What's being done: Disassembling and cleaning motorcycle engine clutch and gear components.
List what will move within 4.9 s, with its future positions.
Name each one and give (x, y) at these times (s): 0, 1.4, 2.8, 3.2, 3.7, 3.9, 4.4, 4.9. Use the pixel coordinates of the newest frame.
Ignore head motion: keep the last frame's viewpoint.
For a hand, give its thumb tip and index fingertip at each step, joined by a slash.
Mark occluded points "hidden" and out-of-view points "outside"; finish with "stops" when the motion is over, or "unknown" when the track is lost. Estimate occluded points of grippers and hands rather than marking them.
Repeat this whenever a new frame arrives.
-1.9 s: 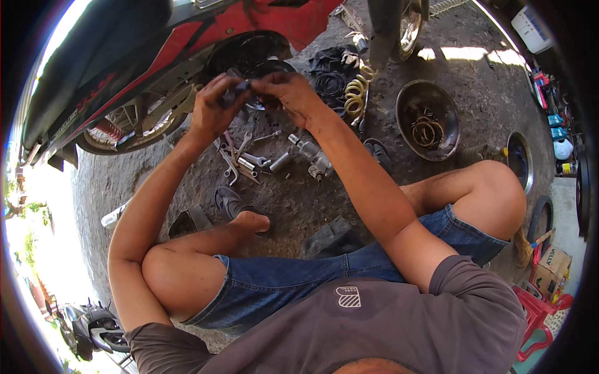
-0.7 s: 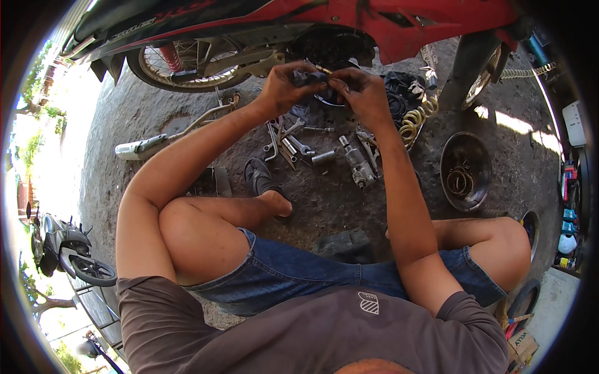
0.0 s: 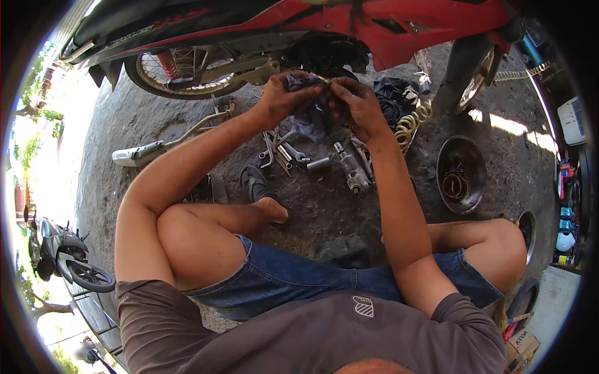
blue-grey cloth rag: (310, 108) (302, 181) (265, 143) stops
brown clutch friction plate ring: (454, 186) (454, 186) (451, 186) (450, 186) (451, 187) (453, 186) (464, 147) (409, 134)
left hand: (319, 93)/(318, 87) (306, 188)/(296, 181) (289, 181)/(295, 174) (286, 177)/(290, 171) (288, 175)/(290, 170) (289, 173)/(293, 168) (353, 149)/(356, 151) (377, 121)/(388, 130)
right hand: (334, 84)/(330, 86) (461, 153)/(463, 155) (459, 185)/(459, 185) (459, 186)/(459, 186) (460, 187)/(461, 188) (461, 188)/(461, 190) (480, 144)/(480, 147) (431, 126)/(433, 128)

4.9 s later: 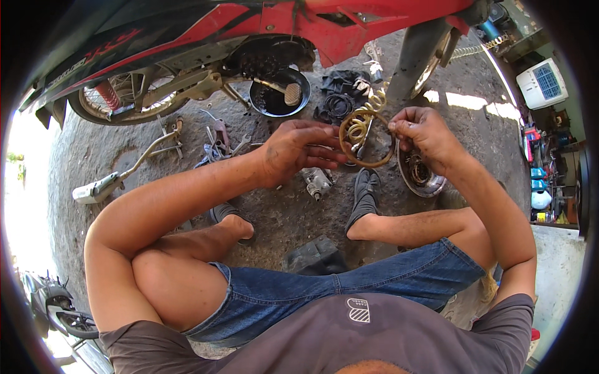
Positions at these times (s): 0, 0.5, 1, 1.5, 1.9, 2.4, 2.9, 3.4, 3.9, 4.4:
brown clutch friction plate ring: (367, 138) (348, 151) (351, 158) (349, 161) (335, 137) (271, 78) (261, 79) (259, 78) stops
left hand: (330, 128)/(344, 134) (321, 146)/(330, 150) (326, 149)/(333, 156) (326, 152)/(334, 157) (309, 131)/(318, 135) (245, 77)/(248, 80) (245, 91)/(246, 87) (254, 92)/(245, 86) (262, 90)/(250, 85) (265, 88)/(251, 83)
right hand: (390, 123)/(393, 125) (371, 126)/(373, 126) (367, 130)/(368, 125) (363, 139)/(365, 131) (354, 114)/(354, 119) (292, 62)/(293, 62) (275, 69)/(277, 66) (275, 67)/(277, 62) (274, 64)/(273, 58) (272, 62)/(273, 54)

